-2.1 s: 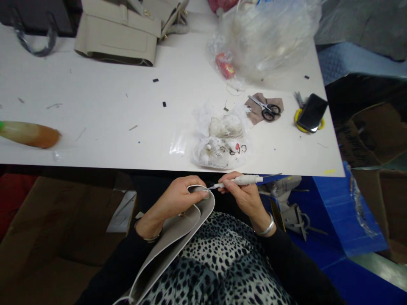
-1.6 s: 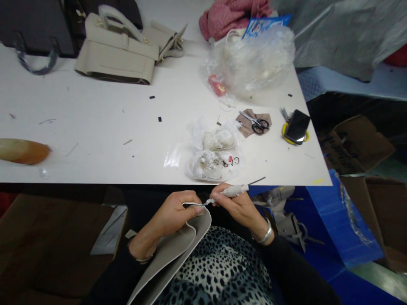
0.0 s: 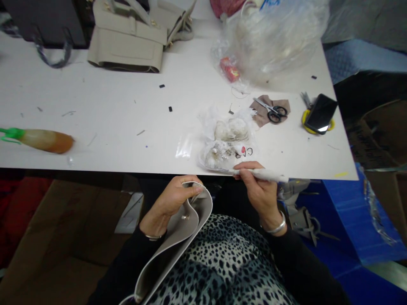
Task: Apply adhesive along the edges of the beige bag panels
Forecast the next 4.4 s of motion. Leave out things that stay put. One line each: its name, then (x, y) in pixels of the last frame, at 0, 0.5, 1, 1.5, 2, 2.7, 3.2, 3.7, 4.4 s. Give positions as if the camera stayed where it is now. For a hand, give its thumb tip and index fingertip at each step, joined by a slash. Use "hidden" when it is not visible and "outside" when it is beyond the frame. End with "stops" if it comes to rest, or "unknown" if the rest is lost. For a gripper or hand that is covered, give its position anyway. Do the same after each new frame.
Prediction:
white-wrapped glue applicator: (261, 175) (243, 178) (243, 183) (254, 233) (280, 248) (240, 255) (214, 225) (211, 229) (198, 263)
beige leather bag shell: (177, 239) (176, 246) (176, 247) (177, 261) (170, 296) outside outside (112, 284) (138, 251)
left hand: (205, 189)/(201, 192) (210, 194)/(204, 198) (211, 192)/(204, 197) (214, 201)/(207, 200) (209, 221)/(200, 221) unknown
right hand: (240, 169)/(235, 171) (224, 181)/(222, 186) (225, 186)/(220, 189) (228, 225)/(219, 218) (257, 226)/(249, 220) (211, 257)/(214, 249) (184, 238)/(208, 212) (188, 236)/(206, 219) (175, 264)/(186, 253)

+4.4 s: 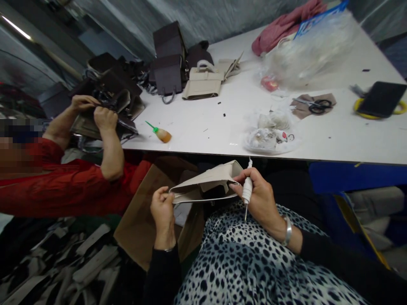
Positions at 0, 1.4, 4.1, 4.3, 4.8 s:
white-wrapped glue applicator: (247, 188) (252, 168) (227, 204) stops
beige leather bag shell: (207, 185) (209, 202) (217, 176) stops
left hand: (175, 192)/(169, 189) (192, 174)/(200, 160) (217, 148)/(214, 149) stops
right hand: (232, 184)/(239, 182) (233, 167)/(240, 166) (217, 203)/(214, 203) stops

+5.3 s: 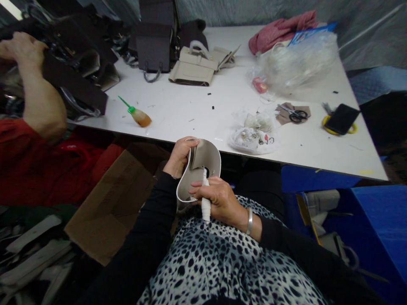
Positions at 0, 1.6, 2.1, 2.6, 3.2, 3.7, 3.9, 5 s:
white-wrapped glue applicator: (206, 200) (204, 201) (205, 200) (267, 167) (285, 145) (280, 144) (278, 144) (270, 149)
beige leather bag shell: (198, 172) (197, 175) (197, 174) (142, 211) (222, 184) (225, 180) (225, 180) (224, 186)
left hand: (201, 142)/(199, 143) (201, 143)/(199, 143) (202, 144)/(199, 144) (191, 143)/(186, 150) (238, 157)/(237, 161) (242, 156)/(240, 159) (242, 157)/(241, 159) (244, 161)/(242, 164)
right hand: (191, 203)/(194, 201) (188, 208)/(193, 203) (187, 212)/(190, 199) (253, 156)/(244, 146) (271, 139)/(271, 140) (266, 138)/(265, 141) (265, 138)/(263, 142) (257, 147)/(254, 154)

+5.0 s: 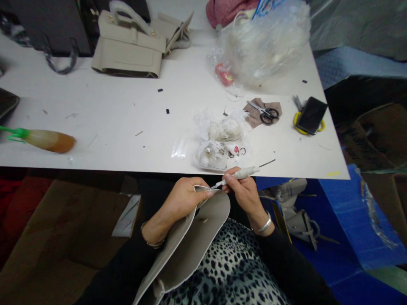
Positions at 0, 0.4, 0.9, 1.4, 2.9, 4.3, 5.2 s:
white-wrapped glue applicator: (240, 175) (254, 165) (250, 162) (250, 163) (237, 188) (250, 238) outside
beige leather bag shell: (188, 241) (189, 237) (187, 233) (185, 237) (184, 246) (189, 274) (184, 244)
left hand: (212, 194)/(210, 196) (214, 193)/(210, 196) (208, 188)/(205, 191) (207, 189)/(204, 191) (205, 196)/(202, 199) (222, 214)/(217, 208) (203, 194)/(197, 189)
right hand: (225, 176)/(223, 181) (236, 163)/(233, 170) (233, 156)/(231, 159) (236, 158)/(234, 160) (218, 189)/(216, 191) (222, 232)/(238, 220) outside/(198, 282)

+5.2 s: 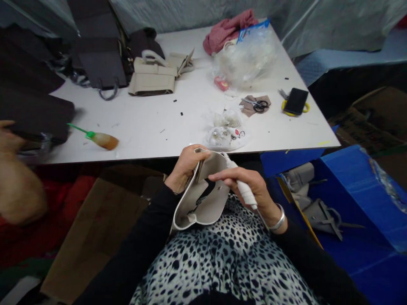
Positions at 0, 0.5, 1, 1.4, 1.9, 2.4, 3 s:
white-wrapped glue applicator: (244, 188) (196, 209) (205, 211) (206, 227) (252, 222) (356, 248) (351, 249)
beige leather bag shell: (202, 193) (184, 187) (185, 185) (178, 191) (185, 178) (285, 184) (301, 202)
left hand: (212, 155)/(208, 155) (191, 152)/(186, 153) (179, 147)/(174, 149) (166, 142)/(159, 146) (138, 107)/(133, 118) (275, 119)/(255, 125) (297, 150)/(280, 150)
right hand: (223, 183)/(214, 182) (182, 225)/(176, 207) (183, 215)/(187, 209) (181, 234)/(184, 230) (233, 209)/(223, 215) (324, 227)/(312, 228) (320, 230)/(319, 231)

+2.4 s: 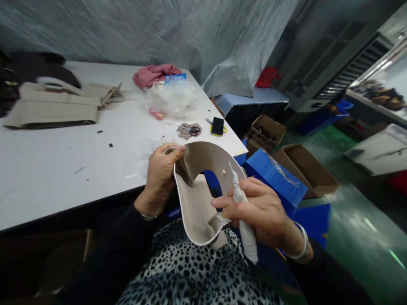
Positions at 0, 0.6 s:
white-wrapped glue applicator: (244, 219) (255, 222)
beige leather bag shell: (207, 191) (227, 201)
left hand: (192, 146)/(183, 151) (218, 163)/(210, 166)
right hand: (228, 213)/(225, 218) (239, 218)/(239, 219)

